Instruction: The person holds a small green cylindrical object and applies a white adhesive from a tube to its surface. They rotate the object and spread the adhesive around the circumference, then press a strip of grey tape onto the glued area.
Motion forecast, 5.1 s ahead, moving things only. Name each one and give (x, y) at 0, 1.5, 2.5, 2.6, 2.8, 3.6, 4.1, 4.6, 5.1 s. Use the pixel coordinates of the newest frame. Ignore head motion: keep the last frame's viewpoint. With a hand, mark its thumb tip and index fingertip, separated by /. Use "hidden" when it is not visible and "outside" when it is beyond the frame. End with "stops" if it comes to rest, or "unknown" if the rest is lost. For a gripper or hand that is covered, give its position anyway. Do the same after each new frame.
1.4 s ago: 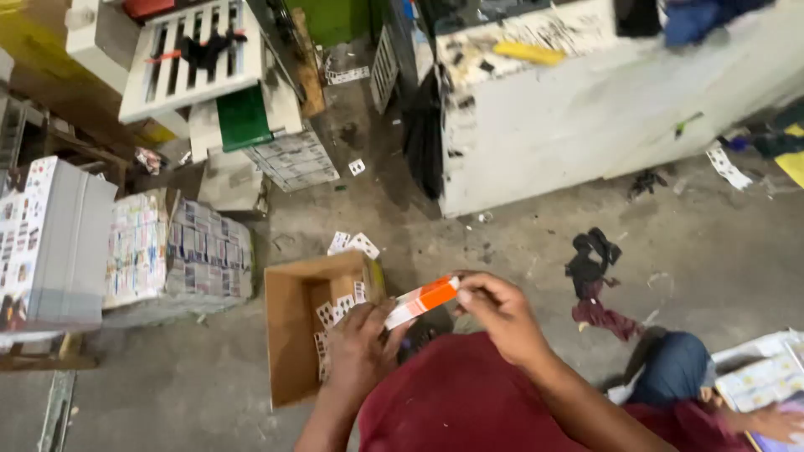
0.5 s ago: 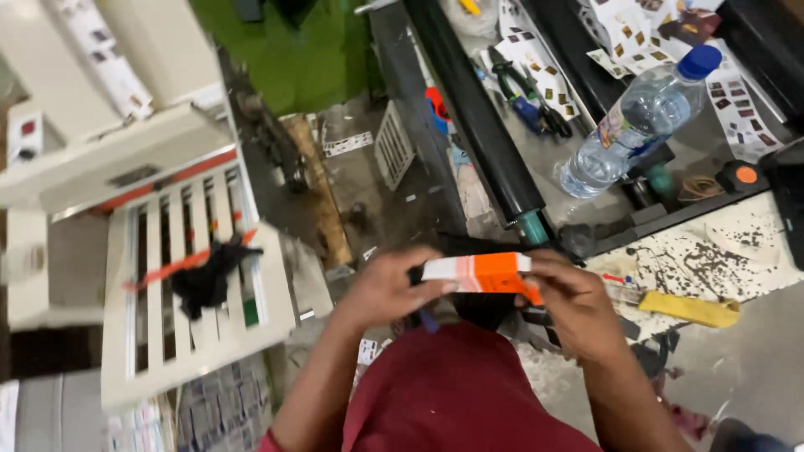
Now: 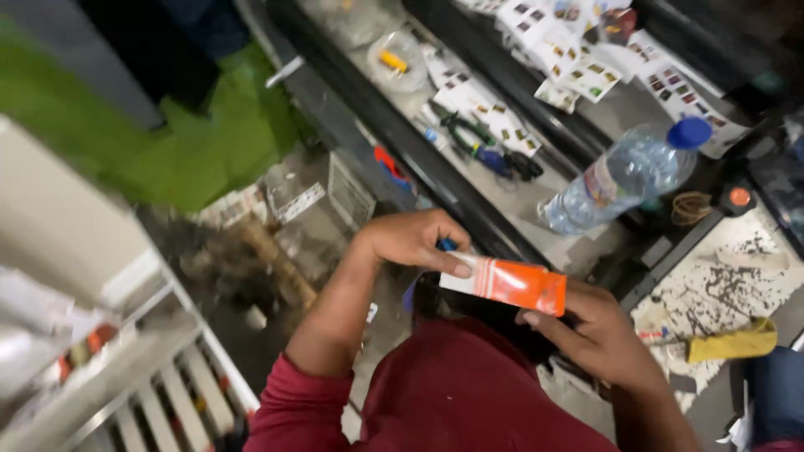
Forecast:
orange and white glue box: (502, 282) (447, 86) stops
white glue tube: hidden (494, 119) (437, 57) (443, 70) (451, 71) (432, 63) (434, 67) (436, 59) (432, 56)
small green cylindrical roller: hidden hidden (393, 10) (390, 13) (393, 12) (403, 26) (404, 23) stops
blue-grey tape strip: (411, 294) hidden (418, 38) (428, 63) (432, 74) (415, 54) (415, 56) (413, 50) (407, 38)
left hand: (466, 276)/(457, 269) (433, 85)/(427, 84) (388, 16)/outside (386, 26)/outside (392, 27)/outside (395, 37)/(409, 15) stops
right hand: (533, 319)/(526, 308) (512, 115)/(513, 110) (411, 51)/(423, 49) (423, 64)/(429, 60) (437, 70)/(440, 64) (419, 54)/(415, 60) (423, 59)/(421, 61) (423, 52)/(421, 57) (419, 47)/(415, 54)

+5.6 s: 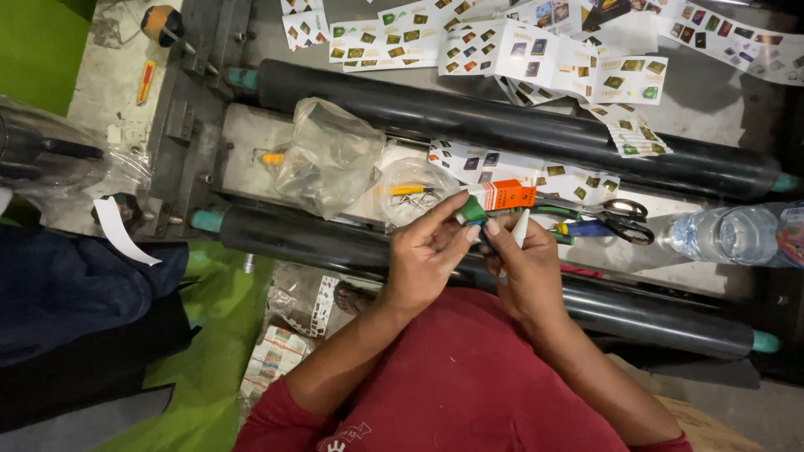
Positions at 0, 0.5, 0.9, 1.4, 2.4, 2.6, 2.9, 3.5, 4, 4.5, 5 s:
white glue tube: (520, 230) (495, 228) (456, 239) (461, 247) (472, 263) (473, 255) (477, 251) (532, 253) (535, 254) (523, 255) (530, 237)
small green cylindrical roller: (471, 211) (447, 200) (424, 199) (439, 204) (474, 216) (472, 208) (468, 201) (458, 207) (470, 238) (473, 241) (479, 237)
blue-grey tape strip: (482, 231) (459, 221) (420, 208) (434, 213) (465, 226) (464, 218) (464, 216) (468, 236) (465, 264) (478, 265) (487, 258)
left hand: (473, 232)/(468, 194) (451, 212)/(449, 188) (425, 214)/(417, 187) unknown
right hand: (495, 226)/(492, 231) (507, 228)/(501, 210) (450, 255)/(456, 230) (549, 275)/(549, 254) (636, 267)/(651, 254) (648, 274)/(674, 258) (528, 287)/(539, 250) (550, 258)/(552, 237) (526, 269)/(533, 241) (495, 276)/(519, 240) (505, 244)/(528, 219)

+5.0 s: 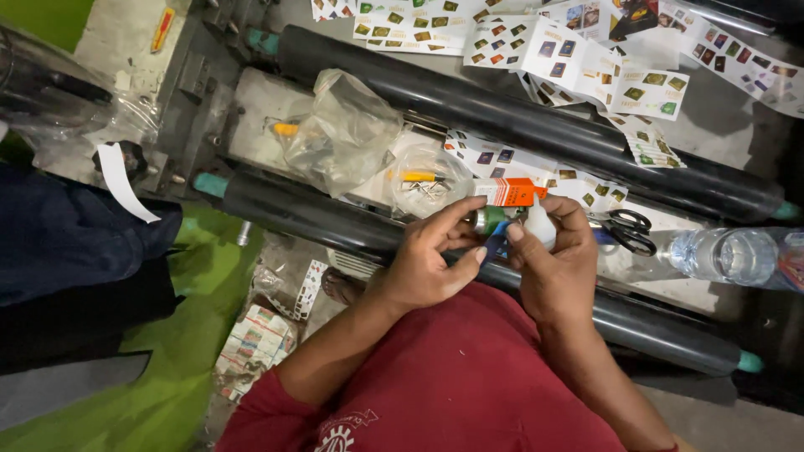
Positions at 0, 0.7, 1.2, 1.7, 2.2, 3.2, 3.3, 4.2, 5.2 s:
white glue tube: (539, 225) (536, 235) (541, 238) (539, 243) (529, 236) (552, 240) (559, 243) (542, 260) (541, 259)
small green cylindrical roller: (490, 220) (490, 219) (484, 216) (475, 213) (486, 222) (481, 225) (482, 226) (487, 232) (485, 232)
blue-grey tape strip: (495, 241) (481, 258) (485, 265) (487, 269) (485, 238) (457, 251) stops
left hand: (480, 251)/(482, 200) (479, 238)/(486, 200) (476, 233)/(483, 193) (467, 215)/(479, 195) (477, 244)/(490, 204) (480, 246)/(473, 192) (479, 248)/(473, 197) stops
right hand: (514, 230)/(539, 207) (508, 241)/(535, 215) (512, 243)/(536, 217) (510, 250)/(533, 224) (499, 242)/(525, 215) (530, 257)/(552, 223) (547, 257)/(557, 233) (536, 271)/(548, 247) (538, 271)/(548, 246)

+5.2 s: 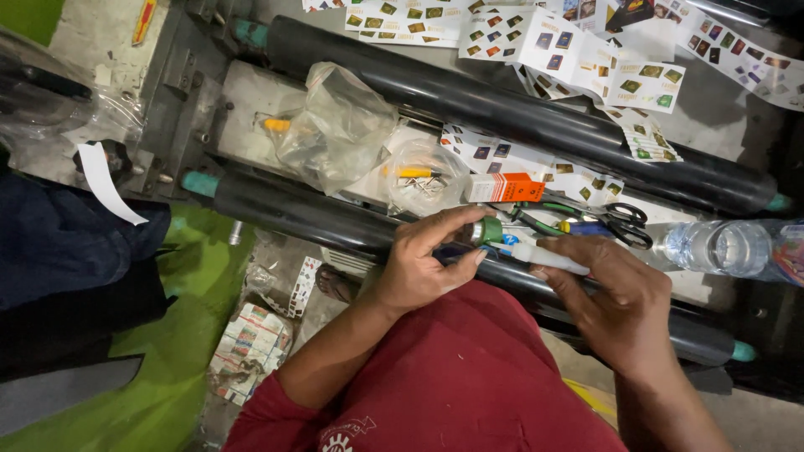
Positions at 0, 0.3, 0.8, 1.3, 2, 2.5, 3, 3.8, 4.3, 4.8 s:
white glue tube: (544, 257) (544, 259) (545, 256) (551, 261) (552, 258) (547, 253) (552, 254) (641, 231) hidden hidden
small green cylindrical roller: (487, 231) (487, 231) (488, 232) (483, 231) (481, 229) (485, 231) (485, 230) (470, 222) stops
blue-grey tape strip: (455, 252) (454, 252) (455, 253) (454, 254) (454, 252) (456, 254) (459, 253) (458, 240) (468, 239) (473, 242)
left hand: (480, 253)/(482, 207) (479, 252)/(482, 207) (480, 255)/(485, 208) (477, 253)/(480, 208) (475, 252)/(479, 206) (478, 253)/(483, 209) (479, 252)/(481, 208) (469, 243)/(468, 203) (468, 241)/(465, 200) (472, 245)/(472, 203)
right hand: (541, 270)/(551, 244) (540, 272)/(550, 245) (543, 269)/(554, 241) (547, 271)/(558, 244) (547, 269)/(558, 241) (541, 267)/(554, 239) (546, 268)/(557, 238) (631, 242)/(649, 213) (605, 265)/(612, 249) (604, 266)/(608, 244)

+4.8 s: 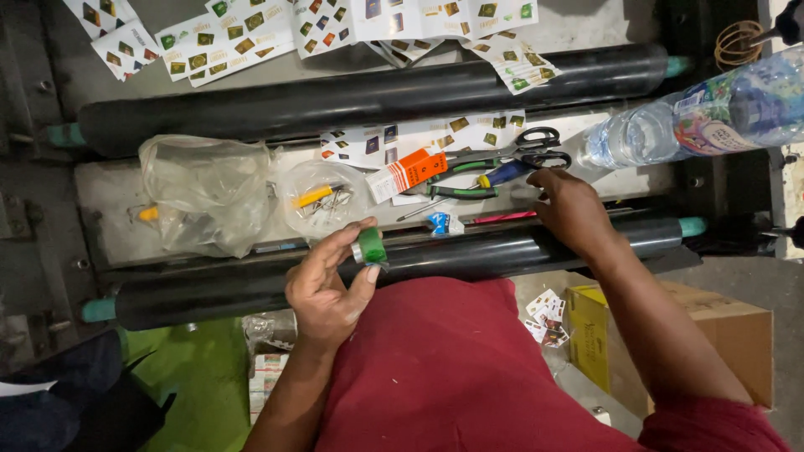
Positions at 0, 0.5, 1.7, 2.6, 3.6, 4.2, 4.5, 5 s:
blue-grey tape strip: (374, 265) (382, 270) (387, 261) (393, 258) (395, 261) (390, 263) (384, 262) (378, 263)
left hand: (376, 266)/(354, 227) (385, 270)/(365, 233) (383, 267)/(360, 233) (390, 268)/(364, 233) (390, 269)/(360, 239) (386, 272)/(360, 248) (383, 271)/(358, 248) (383, 274)/(359, 241)
right hand: (537, 204)/(533, 180) (442, 292)/(442, 207) (405, 258)/(414, 224) (412, 252)/(420, 221) (410, 249)/(420, 217) (403, 251)/(401, 211) (397, 252)/(393, 204) (395, 256)/(400, 204)

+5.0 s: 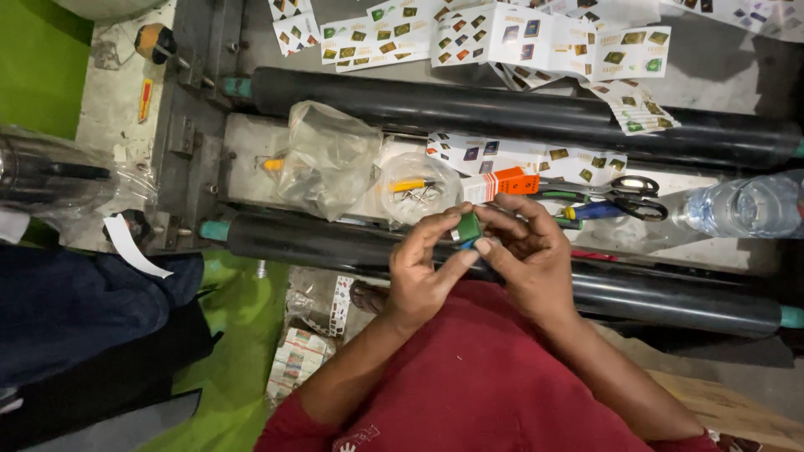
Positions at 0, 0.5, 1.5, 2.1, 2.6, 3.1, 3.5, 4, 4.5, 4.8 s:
small green cylindrical roller: (466, 227) (467, 229) (460, 226) (469, 231) (473, 236) (476, 235) (472, 237) (474, 232) (482, 240) (481, 244)
blue-grey tape strip: (469, 246) hidden hidden hidden hidden (480, 254) (477, 255) (485, 253) (493, 250) hidden
left hand: (472, 256)/(461, 220) (465, 250)/(459, 221) (458, 243)/(450, 219) (471, 252)/(460, 229) (473, 255)/(462, 231) (474, 259)/(463, 230) (467, 253)/(454, 231) (470, 252)/(457, 230) (481, 264)/(463, 235) (485, 266)/(466, 250)
right hand: (485, 245)/(502, 200) (482, 247)/(500, 206) (472, 247)/(496, 190) (485, 248)/(503, 193) (488, 252)/(510, 198) (494, 250)/(516, 195) (497, 254)/(521, 184) (492, 250)/(512, 192) (511, 237)/(497, 193) (516, 226)/(487, 195)

